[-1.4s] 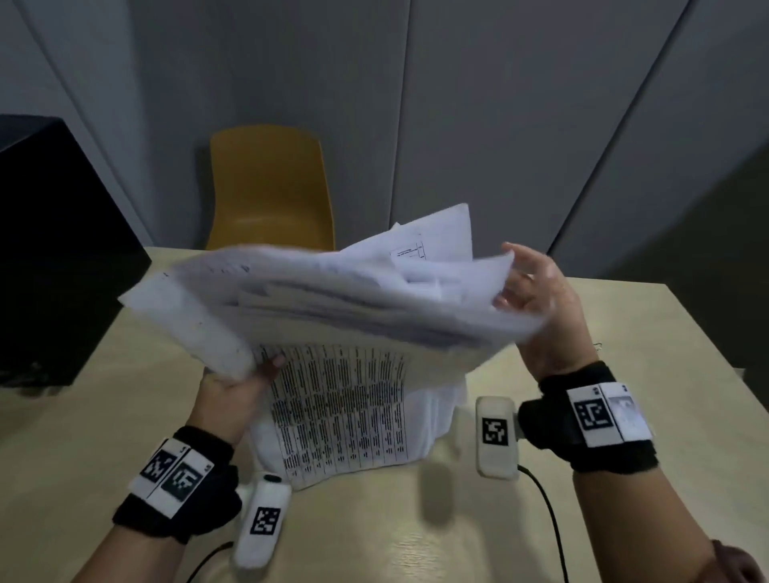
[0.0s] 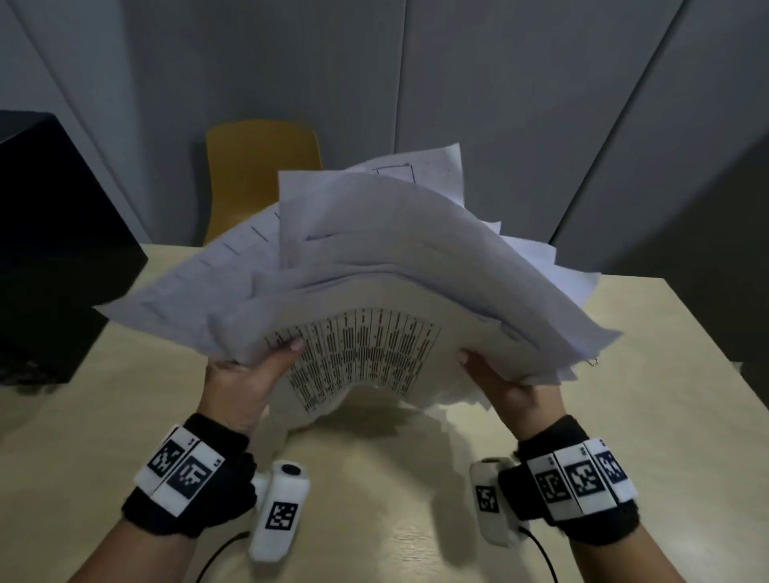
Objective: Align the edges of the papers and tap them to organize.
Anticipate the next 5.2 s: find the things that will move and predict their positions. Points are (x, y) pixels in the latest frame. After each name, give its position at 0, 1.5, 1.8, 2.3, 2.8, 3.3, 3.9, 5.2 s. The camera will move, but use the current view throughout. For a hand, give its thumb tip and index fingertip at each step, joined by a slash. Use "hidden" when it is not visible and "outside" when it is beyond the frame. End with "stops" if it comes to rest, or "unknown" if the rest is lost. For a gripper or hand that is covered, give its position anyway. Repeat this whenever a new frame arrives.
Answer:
stack of printed white papers: (361, 295) (374, 368) (381, 339) (389, 351) (390, 339) (394, 348) (399, 342) (393, 337)
left hand: (305, 343)/(291, 314) (321, 367)/(306, 329) (323, 351)/(299, 311) (321, 363)/(312, 319) (335, 345)/(314, 309) (327, 348)/(309, 304) (331, 351)/(322, 326) (354, 366)/(344, 364)
right hand: (458, 352)/(478, 328) (453, 376)/(458, 351) (462, 350)/(473, 329) (457, 383)/(477, 341) (457, 358)/(474, 329) (464, 355)/(472, 341) (462, 357)/(478, 335) (458, 355)/(467, 330)

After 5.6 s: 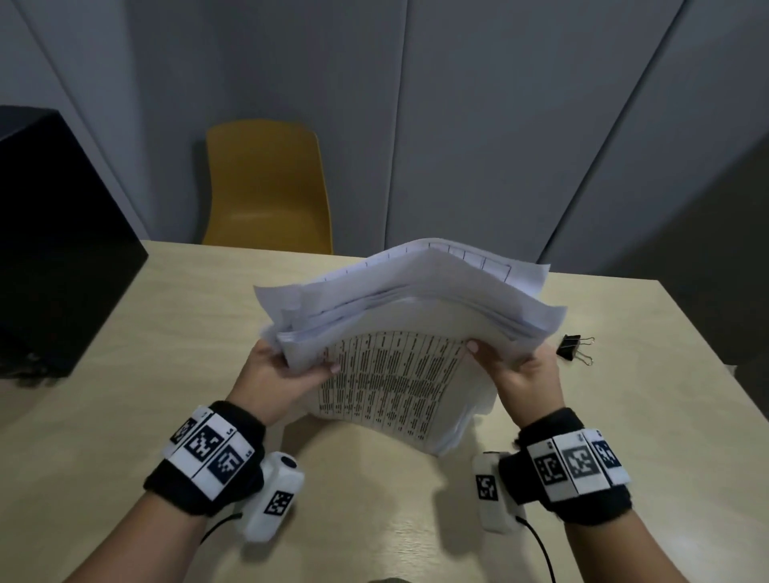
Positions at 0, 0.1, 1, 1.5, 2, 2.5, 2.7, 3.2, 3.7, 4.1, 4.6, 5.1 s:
stack of printed white papers: (402, 339) (403, 338) (406, 332) (406, 335) (407, 341) (412, 330) (410, 338) (406, 340) (400, 320) (398, 326) (405, 347) (401, 332)
left hand: (334, 366)/(333, 335) (313, 376)/(322, 343) (261, 324)/(269, 322) (260, 316)/(253, 301) (253, 275)/(262, 271) (271, 282)/(209, 168) (302, 366)/(230, 279) (277, 339)/(273, 310) (239, 248)/(233, 225) (257, 272)/(240, 248) (237, 287)/(262, 303) (250, 247)/(255, 246)
right hand: (468, 346)/(476, 332) (473, 338)/(477, 328) (479, 330)/(484, 320) (481, 332)/(483, 322) (481, 334)/(483, 326) (485, 334)/(488, 320) (486, 336)/(489, 320) (487, 339)/(485, 323) (480, 339)/(488, 331) (475, 340)/(484, 328) (480, 349)/(485, 334) (474, 349)/(476, 334)

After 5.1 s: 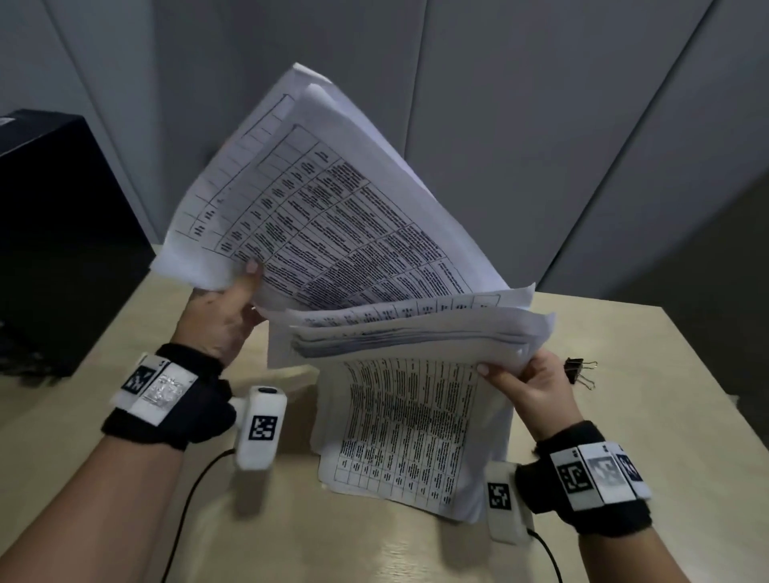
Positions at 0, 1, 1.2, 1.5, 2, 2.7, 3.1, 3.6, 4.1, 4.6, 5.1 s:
stack of printed white papers: (406, 349) (419, 360) (418, 366) (414, 374) (417, 358) (407, 359) (418, 351) (417, 331) (412, 302) (410, 315) (399, 330)
left hand: (263, 258)/(268, 257) (235, 260)/(228, 264) (233, 281)/(228, 279) (277, 296)/(268, 277) (322, 330)/(300, 300) (296, 337)/(301, 286) (308, 294)/(320, 261) (344, 370)/(334, 286) (344, 323)/(335, 297) (340, 314)/(337, 290) (345, 319)/(343, 295)
right hand: (477, 369)/(480, 354) (497, 370)/(495, 357) (499, 372)/(497, 361) (489, 372)/(487, 359) (495, 362)/(498, 340) (507, 383)/(495, 346) (496, 360)/(495, 355) (515, 365)/(498, 345) (498, 347)/(493, 338) (468, 352)/(475, 343) (472, 342)/(468, 343)

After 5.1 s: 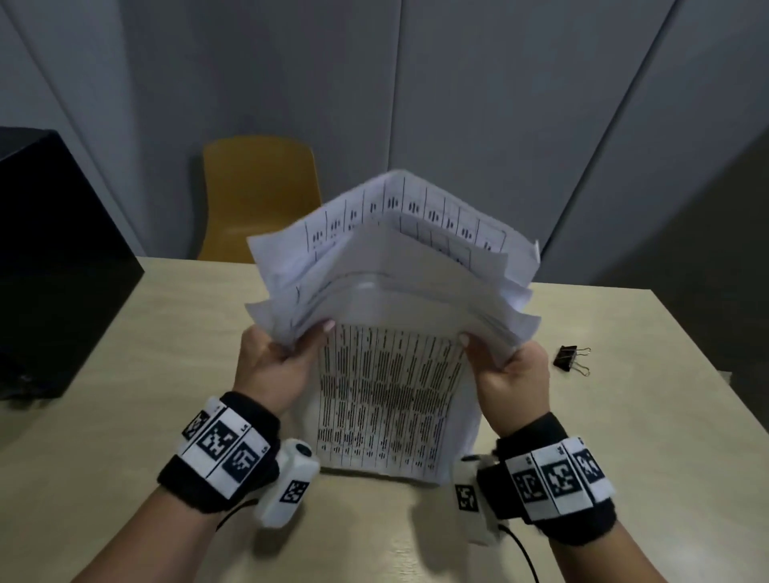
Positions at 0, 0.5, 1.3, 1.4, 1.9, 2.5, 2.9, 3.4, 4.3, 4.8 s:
stack of printed white papers: (390, 331) (386, 340) (380, 358) (377, 354) (374, 365) (372, 362) (371, 364) (373, 355) (365, 365) (369, 370)
left hand: (335, 322)/(331, 299) (333, 347)/(330, 331) (323, 359)/(311, 322) (324, 356)/(312, 322) (320, 359)/(308, 310) (306, 328)/(305, 264) (300, 326)/(277, 280) (308, 330)/(304, 319) (299, 336)/(293, 286) (299, 346)/(247, 278)
right hand: (464, 338)/(460, 339) (437, 369)/(448, 338) (455, 346)/(561, 270) (446, 340)/(509, 260) (438, 337)/(456, 277) (437, 354)/(495, 281) (436, 357)/(488, 288) (438, 349)/(438, 330) (434, 357)/(444, 297) (436, 350)/(493, 283)

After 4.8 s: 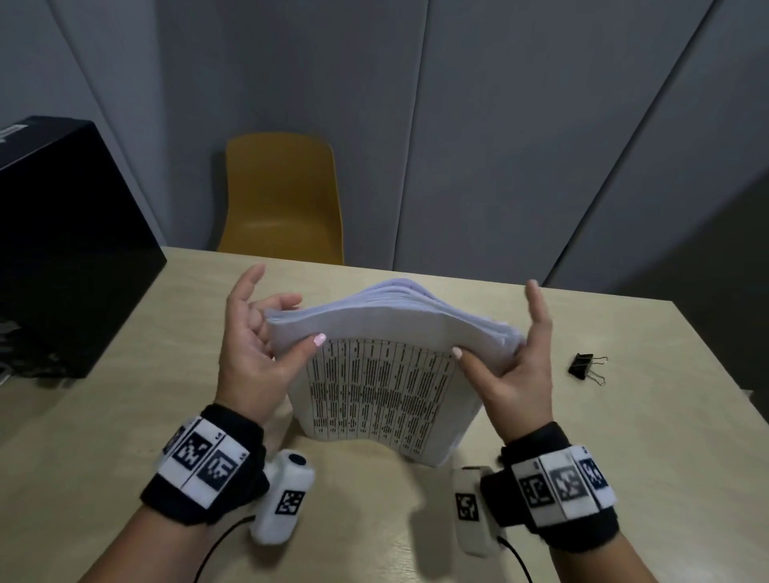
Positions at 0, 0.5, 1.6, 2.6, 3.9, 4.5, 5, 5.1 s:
stack of printed white papers: (387, 365) (389, 366) (386, 366) (391, 375) (386, 356) (388, 365) (366, 349) (360, 334)
left hand: (318, 339)/(272, 269) (338, 349)/(324, 310) (297, 277)/(291, 280) (326, 335)/(325, 333) (307, 321)/(320, 279) (336, 354)/(333, 344) (303, 349)/(306, 348) (294, 350)/(296, 327)
right hand: (454, 349)/(515, 285) (445, 363)/(466, 328) (488, 293)/(481, 315) (451, 356)/(462, 325) (469, 338)/(470, 296) (435, 376)/(444, 355) (437, 389)/(514, 357) (447, 399)/(512, 379)

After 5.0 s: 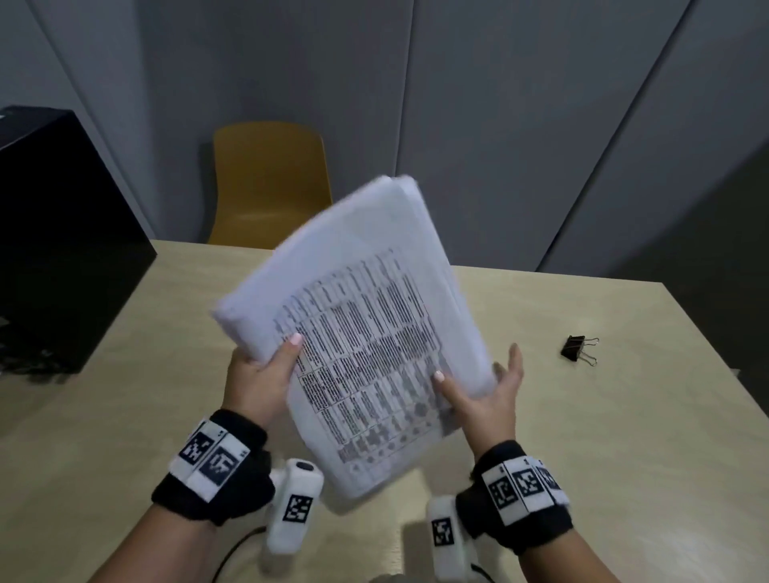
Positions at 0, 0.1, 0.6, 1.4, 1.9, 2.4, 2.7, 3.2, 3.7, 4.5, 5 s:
stack of printed white papers: (361, 334) (354, 320) (405, 360) (385, 364) (375, 366) (375, 362) (375, 362) (374, 361) (374, 365) (370, 353) (370, 357)
left hand: (298, 336)/(300, 335) (288, 337)/(290, 315) (259, 356)/(285, 338) (308, 375)/(299, 360) (281, 341)/(273, 313) (273, 325)/(279, 328) (268, 310)/(274, 331) (275, 310)/(275, 341) (258, 309)/(274, 339) (270, 334)/(242, 300) (280, 356)/(287, 305)
right hand: (432, 371)/(507, 339) (442, 382)/(506, 361) (477, 398)/(467, 375) (451, 394)/(457, 372) (458, 360)/(481, 332) (474, 334)/(473, 330) (471, 331)/(477, 324) (472, 321)/(473, 330) (489, 313)/(476, 340) (456, 335)/(492, 298) (460, 359)/(444, 309)

